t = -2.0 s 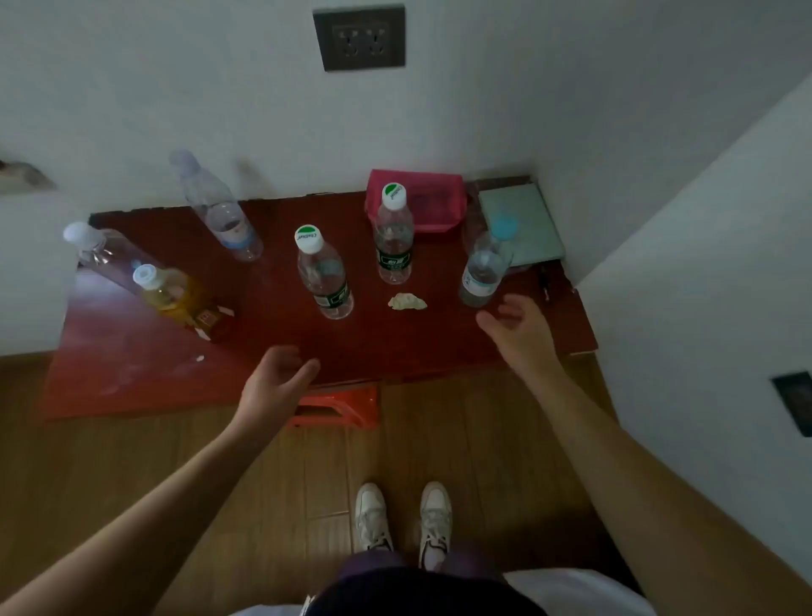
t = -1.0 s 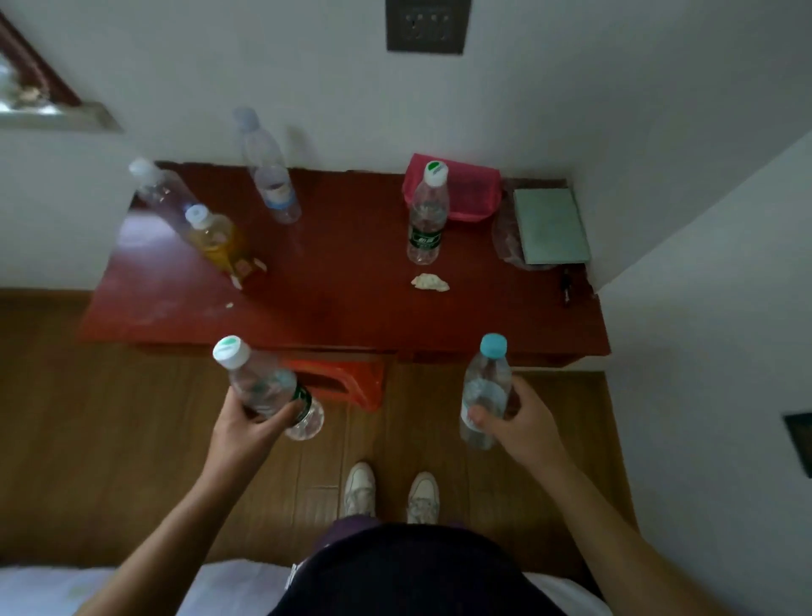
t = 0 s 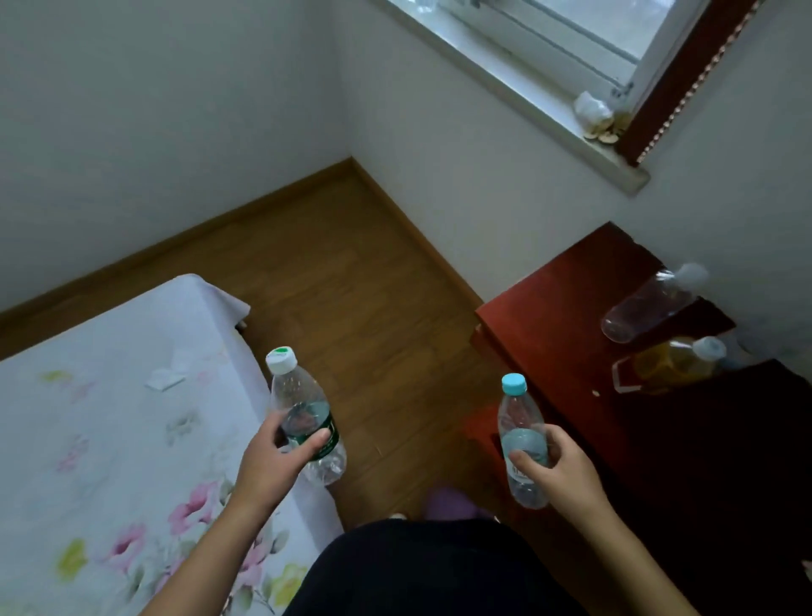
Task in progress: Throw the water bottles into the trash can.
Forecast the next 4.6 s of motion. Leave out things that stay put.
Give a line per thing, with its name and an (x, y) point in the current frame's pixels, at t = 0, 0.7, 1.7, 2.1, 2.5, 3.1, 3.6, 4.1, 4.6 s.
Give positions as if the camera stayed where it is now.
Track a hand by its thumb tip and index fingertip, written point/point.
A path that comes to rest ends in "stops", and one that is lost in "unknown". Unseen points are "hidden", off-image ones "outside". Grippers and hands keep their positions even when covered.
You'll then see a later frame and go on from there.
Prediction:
green-label water bottle with white cap: (306, 418) (160, 291) (38, 111) outside outside outside outside outside outside
water bottle with blue cap: (523, 442) (305, 182) (155, 60) outside outside outside outside outside outside
left hand: (328, 434)/(310, 414) (189, 301)/(167, 305) (69, 120)/(47, 130) outside outside outside outside outside outside
right hand: (506, 455)/(522, 431) (302, 194)/(312, 192) (160, 76)/(172, 79) (6, 84)/(20, 97) outside outside outside outside outside

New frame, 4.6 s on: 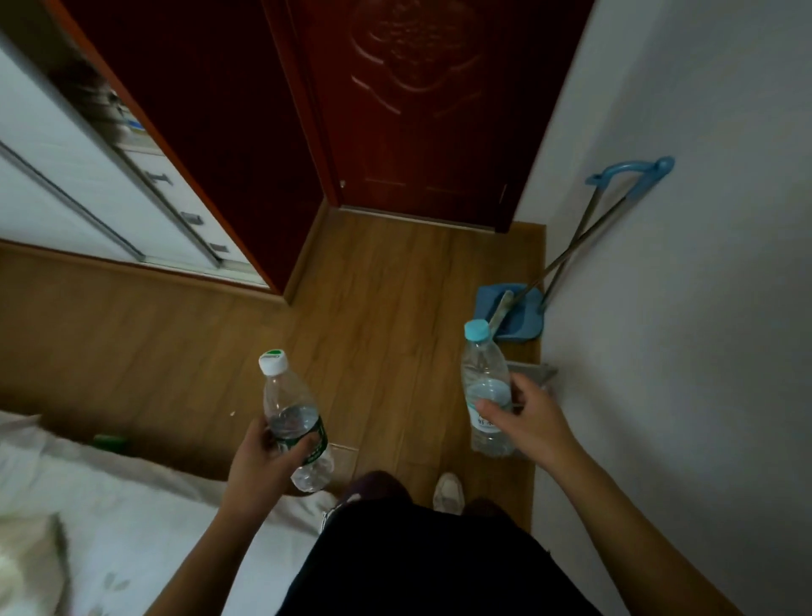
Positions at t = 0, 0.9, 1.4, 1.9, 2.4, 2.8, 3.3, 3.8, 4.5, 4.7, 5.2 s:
green-label water bottle with white cap: (296, 422) (504, 365) (519, 398) (508, 409) hidden hidden hidden hidden hidden hidden hidden
water bottle with blue cap: (487, 390) (543, 397) (538, 419) (525, 411) hidden hidden hidden hidden hidden hidden hidden
left hand: (313, 444)/(291, 418) (492, 390)/(496, 372) (513, 420)/(515, 395) (478, 410)/(476, 407) (488, 371)/(485, 380) (524, 402)/(499, 401) (587, 600)/(569, 595) outside outside outside unknown
right hand: (473, 404)/(488, 381) (526, 404)/(546, 413) (520, 423)/(539, 429) (522, 462)/(523, 457) (557, 520)/(555, 520) (515, 614)/(519, 609) outside outside outside outside unknown

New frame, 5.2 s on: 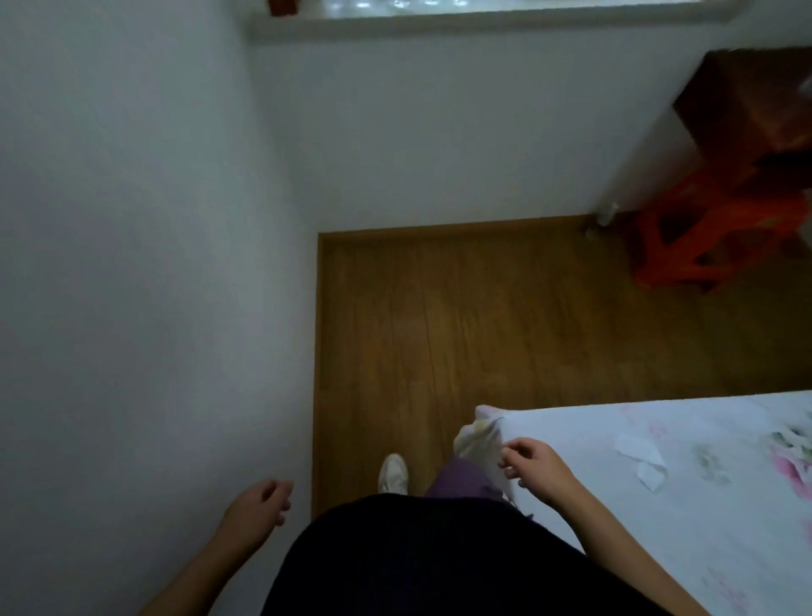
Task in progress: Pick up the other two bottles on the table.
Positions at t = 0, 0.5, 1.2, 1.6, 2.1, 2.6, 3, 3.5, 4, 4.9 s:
left hand: (288, 487)/(290, 508) (366, 291)/(367, 305) (468, 181)/(449, 194) (608, 152)/(603, 155) (690, 164)/(682, 170) (805, 185)/(789, 195) outside outside outside outside
right hand: (505, 453)/(500, 460) (544, 368)/(537, 375) (604, 223)/(597, 228) (653, 300)/(639, 299) (788, 272)/(774, 277) outside outside outside outside outside

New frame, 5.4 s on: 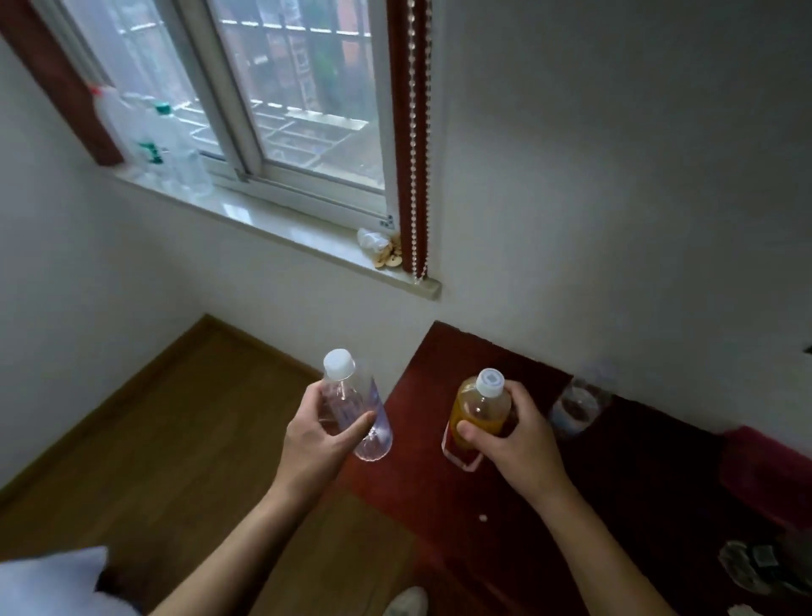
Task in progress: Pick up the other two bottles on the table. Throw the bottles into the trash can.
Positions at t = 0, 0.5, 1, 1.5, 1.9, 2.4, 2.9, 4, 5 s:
clear bottle with white cap and purple label: (357, 405) outside outside outside outside outside outside outside hidden
amber tea bottle with white cap: (476, 420) (238, 521) (169, 518) (166, 432) (15, 402) outside outside outside hidden
left hand: (374, 420)/(350, 393) outside outside outside outside outside outside outside unknown
right hand: (458, 432)/(479, 393) (213, 550)/(223, 487) (128, 545)/(159, 485) (145, 440)/(157, 412) outside/(5, 387) outside outside outside unknown

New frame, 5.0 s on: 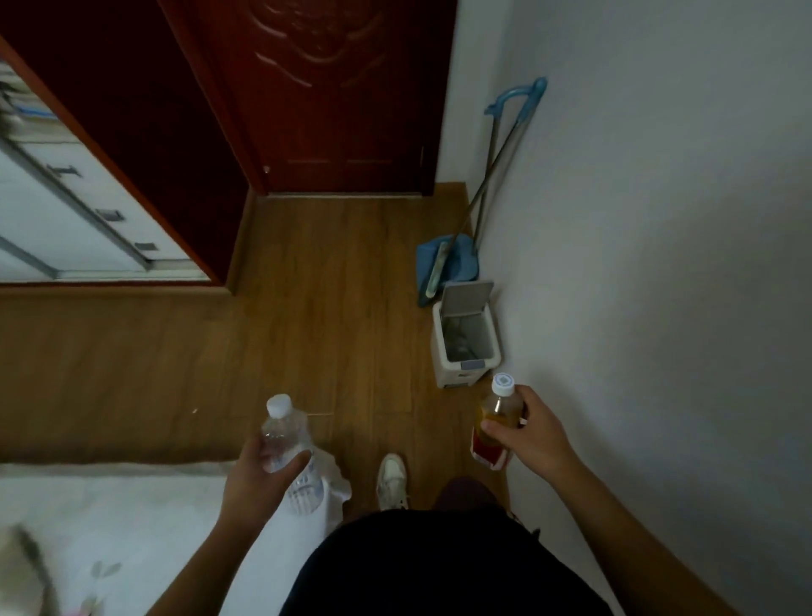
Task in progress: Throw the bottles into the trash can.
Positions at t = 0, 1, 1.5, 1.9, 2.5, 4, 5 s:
clear bottle with white cap and purple label: (291, 455) (436, 265) (451, 308) (452, 313) (460, 303) hidden hidden
amber tea bottle with white cap: (496, 423) (500, 282) (484, 312) (472, 314) (472, 314) hidden hidden
left hand: (309, 457)/(284, 441) (443, 273)/(428, 258) (455, 319)/(449, 305) (457, 324)/(447, 312) (418, 306)/(414, 312) (574, 553)/(551, 543) outside
right hand: (482, 425)/(497, 395) (489, 284)/(507, 272) (474, 313)/(495, 310) (478, 319)/(486, 318) (484, 352)/(482, 357) outside outside

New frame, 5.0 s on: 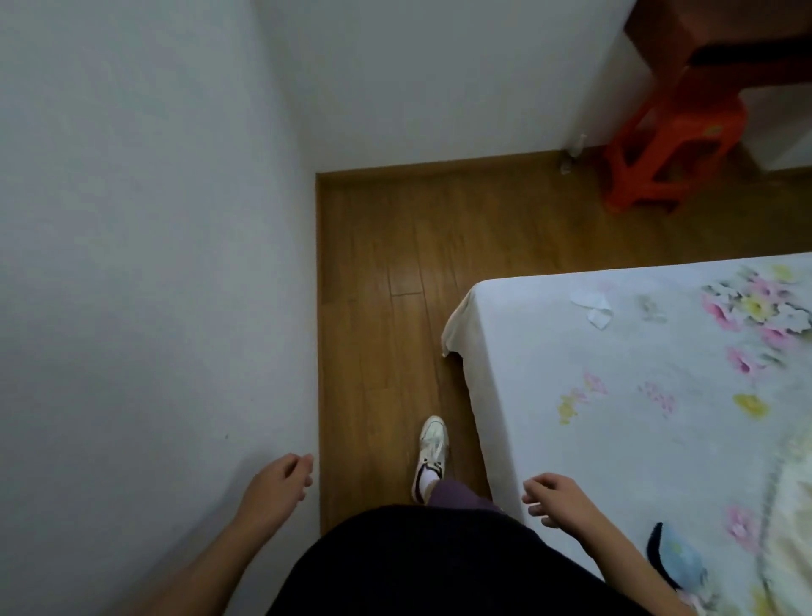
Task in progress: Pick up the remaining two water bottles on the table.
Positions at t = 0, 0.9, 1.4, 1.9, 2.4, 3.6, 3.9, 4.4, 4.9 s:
left hand: (310, 457)/(315, 478) (314, 206)/(318, 219) (411, 93)/(410, 105) (469, 61)/(462, 72) (629, 55)/(619, 64) outside outside outside outside
right hand: (532, 492)/(527, 501) (469, 212)/(465, 217) (524, 183)/(518, 188) (588, 79)/(584, 85) (671, 137)/(664, 132) outside outside outside outside

